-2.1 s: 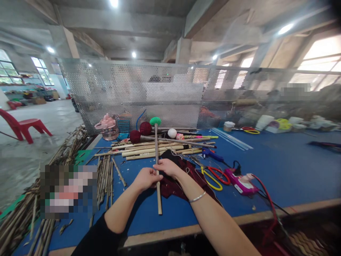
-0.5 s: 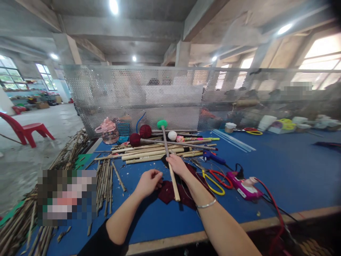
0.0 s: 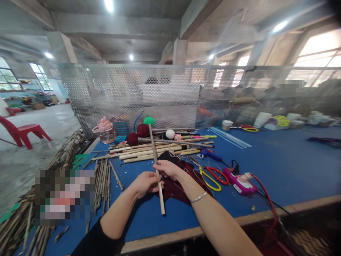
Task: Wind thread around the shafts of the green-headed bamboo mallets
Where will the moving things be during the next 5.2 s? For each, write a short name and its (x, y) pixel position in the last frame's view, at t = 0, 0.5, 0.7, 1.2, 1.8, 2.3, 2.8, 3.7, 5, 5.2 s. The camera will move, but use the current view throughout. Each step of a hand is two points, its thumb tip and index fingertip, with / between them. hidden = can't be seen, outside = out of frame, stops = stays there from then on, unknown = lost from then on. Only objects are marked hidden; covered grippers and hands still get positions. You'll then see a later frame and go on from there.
left hand: (164, 178)/(161, 180) (162, 176)/(159, 178) (162, 177)/(156, 177) (161, 176)/(154, 178) (161, 175)/(157, 178) (160, 175)/(157, 178) (149, 166)/(147, 164) (151, 162)/(150, 166) (162, 174)/(159, 173) (162, 177)/(161, 176)

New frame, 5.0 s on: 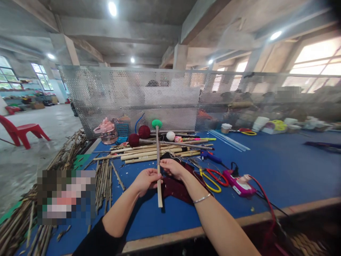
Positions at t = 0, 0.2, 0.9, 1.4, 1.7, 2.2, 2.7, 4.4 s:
green-headed bamboo mallet: (159, 161) (159, 162) (156, 163) (156, 164) (156, 165) (156, 165) (157, 165) (151, 162)
left hand: (163, 175)/(160, 174) (164, 177)/(162, 176) (162, 176)/(157, 179) (162, 175)/(158, 179) (163, 174)/(162, 177) (164, 175)/(161, 178) (162, 175)/(161, 177) (150, 165)/(152, 172)
right hand: (159, 163)/(160, 166) (158, 166)/(159, 168) (153, 168)/(156, 171) (154, 170)/(156, 173) (156, 170)/(158, 172) (154, 171)/(157, 174) (155, 168)/(155, 172) unknown

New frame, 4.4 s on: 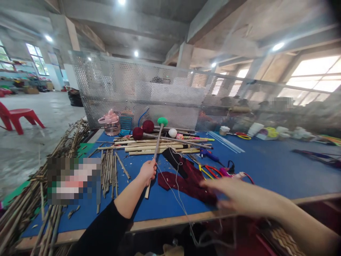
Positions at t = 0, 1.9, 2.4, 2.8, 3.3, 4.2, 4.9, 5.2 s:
thin pale thread: hidden hidden (186, 190) (184, 189) (185, 186) hidden hidden (200, 199)

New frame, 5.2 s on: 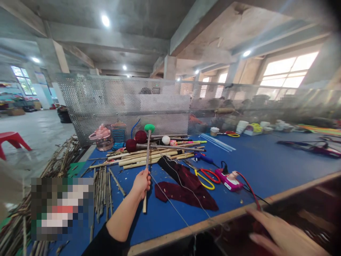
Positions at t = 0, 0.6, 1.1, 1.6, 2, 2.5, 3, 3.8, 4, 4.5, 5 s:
green-headed bamboo mallet: (147, 164) (148, 164) (149, 164) (153, 164) (155, 164) (155, 166) stops
thin pale thread: (199, 206) (175, 202) (177, 204) (178, 205) (178, 202) (179, 203) (178, 202) (176, 199) (175, 199) (178, 203) (177, 202)
left hand: (148, 166)/(149, 173) (149, 165)/(149, 172) (152, 169)/(151, 170) (155, 171)/(157, 176) (160, 173)/(159, 176) (161, 174)/(160, 177) (162, 176)/(160, 180) (160, 177)/(154, 181) stops
right hand: (241, 226)/(236, 209) (152, 175)/(148, 171) (151, 168)/(152, 170) (152, 170)/(155, 173) (154, 169)/(154, 172) (154, 170)/(153, 174) (153, 171)/(154, 175) stops

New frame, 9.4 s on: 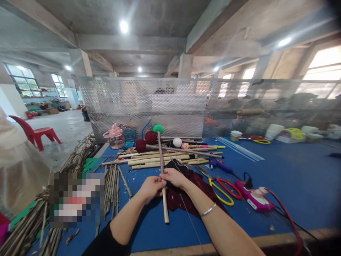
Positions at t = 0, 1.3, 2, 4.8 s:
green-headed bamboo mallet: (162, 169) (163, 170) (163, 170) (152, 165)
thin pale thread: (190, 218) (190, 219) (189, 219) (195, 212)
left hand: (169, 181)/(164, 184) (171, 185)/(167, 187) (170, 185)/(167, 187) (153, 169)/(155, 174)
right hand: (159, 176)/(162, 178) (161, 177)/(165, 180) (161, 177)/(162, 179) (164, 152)/(167, 153)

